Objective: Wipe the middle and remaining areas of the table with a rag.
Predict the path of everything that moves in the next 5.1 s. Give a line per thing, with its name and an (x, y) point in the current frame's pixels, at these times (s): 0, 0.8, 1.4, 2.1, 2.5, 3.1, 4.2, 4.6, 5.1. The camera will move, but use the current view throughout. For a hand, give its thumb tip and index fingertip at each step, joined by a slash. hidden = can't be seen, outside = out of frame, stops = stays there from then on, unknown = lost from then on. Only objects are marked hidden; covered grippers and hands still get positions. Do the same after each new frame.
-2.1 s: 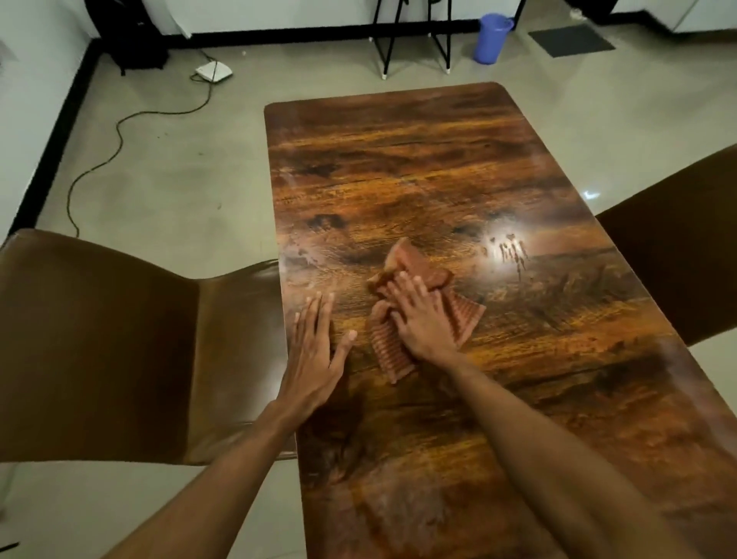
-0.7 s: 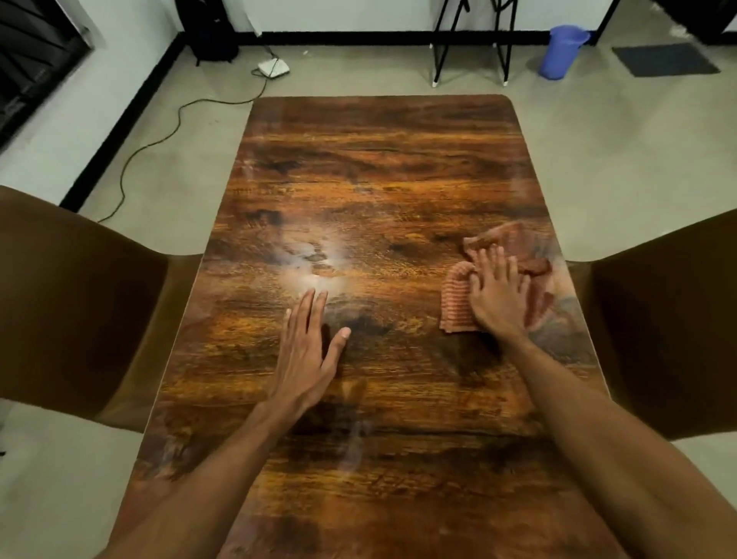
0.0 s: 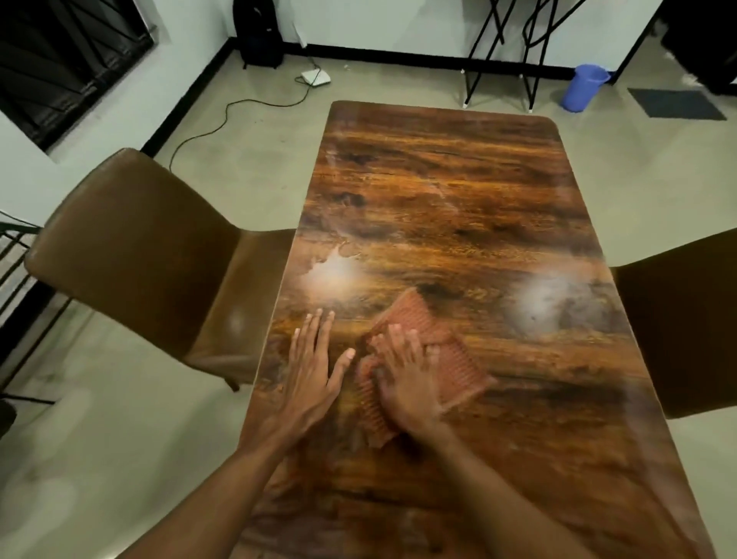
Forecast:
red checkered rag: (417, 364) (363, 408) (524, 470) (554, 436) (458, 424) (310, 396) (344, 197) (359, 138) (421, 130)
left hand: (348, 349)/(329, 312) (265, 428)/(247, 381) (459, 465)/(427, 410) (441, 469)/(408, 415) (351, 446)/(330, 396) (227, 371)/(229, 327) (308, 171)/(311, 155) (325, 119)/(324, 104) (348, 106)/(347, 89)
right hand: (380, 365)/(383, 333) (322, 407)/(332, 370) (481, 475)/(485, 431) (523, 433)/(537, 400) (419, 422)/(430, 384) (274, 392)/(288, 357) (318, 195)/(327, 177) (338, 135)/(348, 120) (404, 120)/(417, 112)

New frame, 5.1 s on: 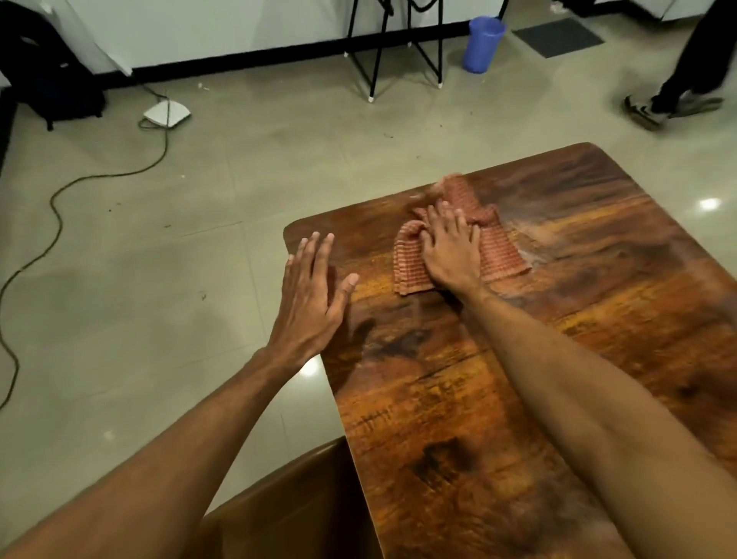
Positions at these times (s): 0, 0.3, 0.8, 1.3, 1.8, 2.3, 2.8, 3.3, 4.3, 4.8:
red checkered rag: (458, 240) (507, 256) (614, 332) (648, 429) (419, 386) outside outside outside outside outside
left hand: (351, 274)/(327, 234) (408, 283)/(387, 240) (501, 340)/(478, 287) (507, 429)/(478, 363) (390, 428)/(361, 367) outside/(571, 525) outside outside outside unknown
right hand: (424, 231)/(433, 206) (479, 253)/(482, 226) (586, 319)/(599, 290) (608, 410)/(624, 374) (378, 408)/(371, 359) outside outside outside outside outside

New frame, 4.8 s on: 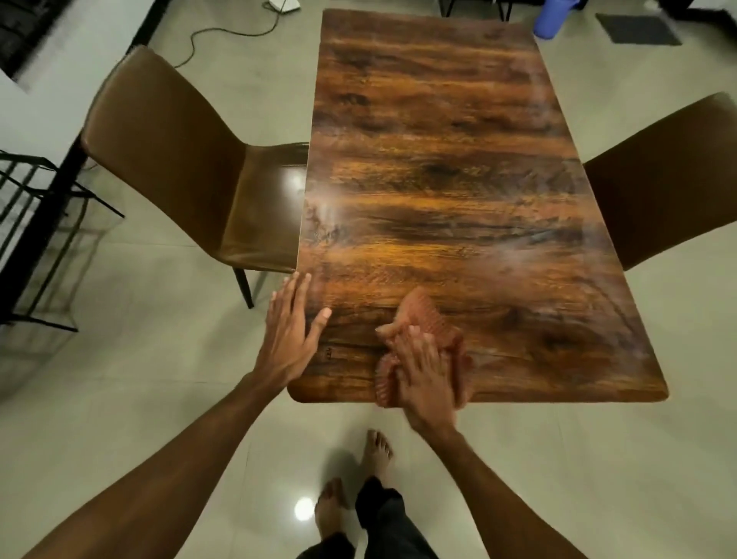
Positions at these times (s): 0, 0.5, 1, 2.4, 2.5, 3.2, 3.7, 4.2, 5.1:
red checkered rag: (423, 349) (517, 370) (606, 344) (576, 294) (567, 285) (513, 219) (558, 185) (483, 178) (491, 223)
left hand: (325, 309)/(307, 275) (378, 334)/(359, 297) (510, 320)/(486, 284) (539, 271)/(519, 243) (533, 255)/(513, 229) (508, 204)/(483, 184) (513, 190)/(486, 171) (420, 185)/(396, 168) (411, 201)/(392, 180)
right hand: (402, 366)/(407, 333) (487, 372)/(493, 342) (579, 335)/(586, 310) (544, 296)/(548, 270) (545, 283)/(546, 256) (492, 223)/(487, 200) (536, 184)/(538, 165) (459, 177)/(462, 159) (467, 218)/(476, 200)

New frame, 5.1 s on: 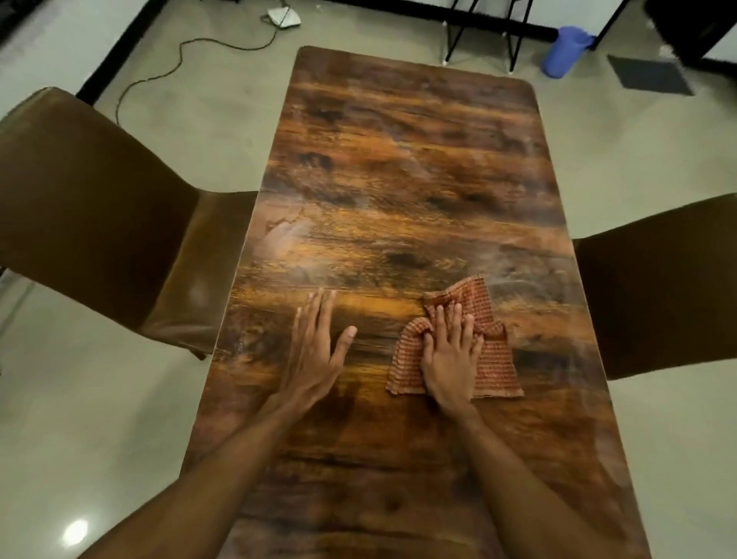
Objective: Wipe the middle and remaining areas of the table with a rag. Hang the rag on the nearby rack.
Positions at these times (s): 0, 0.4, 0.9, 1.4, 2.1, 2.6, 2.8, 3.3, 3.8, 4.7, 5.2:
red checkered rag: (457, 343) (459, 405) (515, 382) (541, 375) (484, 506) (231, 498) (284, 515) outside (467, 551) (417, 548) outside
left hand: (349, 326)/(332, 290) (385, 403)/(357, 356) (458, 435)/(430, 384) (518, 387)/(492, 342) (389, 481)/(370, 424) (171, 498)/(152, 447) (201, 508)/(183, 451) (409, 549)/(387, 477) (420, 556)/(387, 492) (367, 555)/(368, 542) outside
right hand: (428, 335)/(442, 308) (429, 408)/(423, 372) (478, 380)/(481, 346) (514, 375)/(513, 341) (454, 499)/(470, 455) (181, 528)/(189, 474) (246, 539)/(253, 485) outside/(580, 513) (443, 524)/(454, 467) (466, 528)/(437, 508) outside

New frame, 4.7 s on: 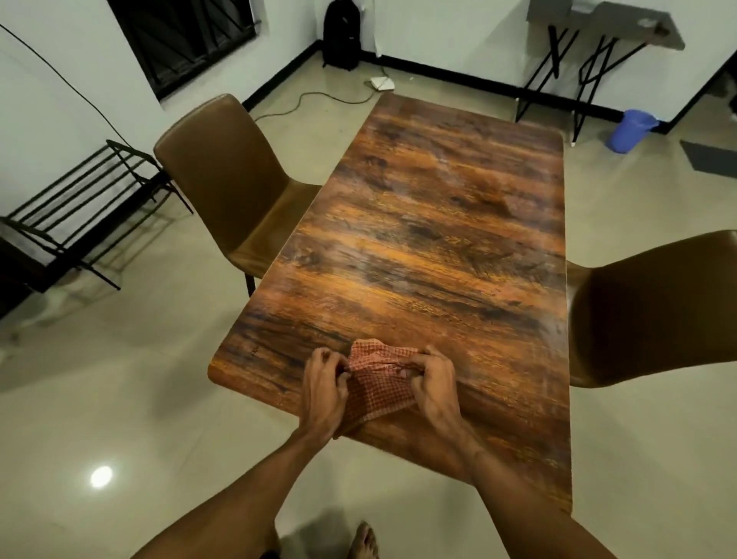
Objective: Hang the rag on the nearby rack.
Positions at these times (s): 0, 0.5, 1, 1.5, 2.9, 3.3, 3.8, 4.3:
red checkered rag: (378, 380) (174, 290) outside outside (72, 190) (74, 196) (72, 197) (81, 209)
left hand: (343, 372)/(346, 366) (131, 287)/(123, 279) outside outside (51, 201)/(47, 197) (56, 206)/(53, 204) (54, 208)/(43, 202) (70, 215)/(64, 218)
right hand: (415, 379)/(398, 362) (210, 275)/(204, 268) (39, 197)/(29, 200) (30, 157)/(27, 152) (90, 173)/(89, 173) (93, 180)/(92, 180) (87, 176)/(89, 175) (97, 206)/(88, 202)

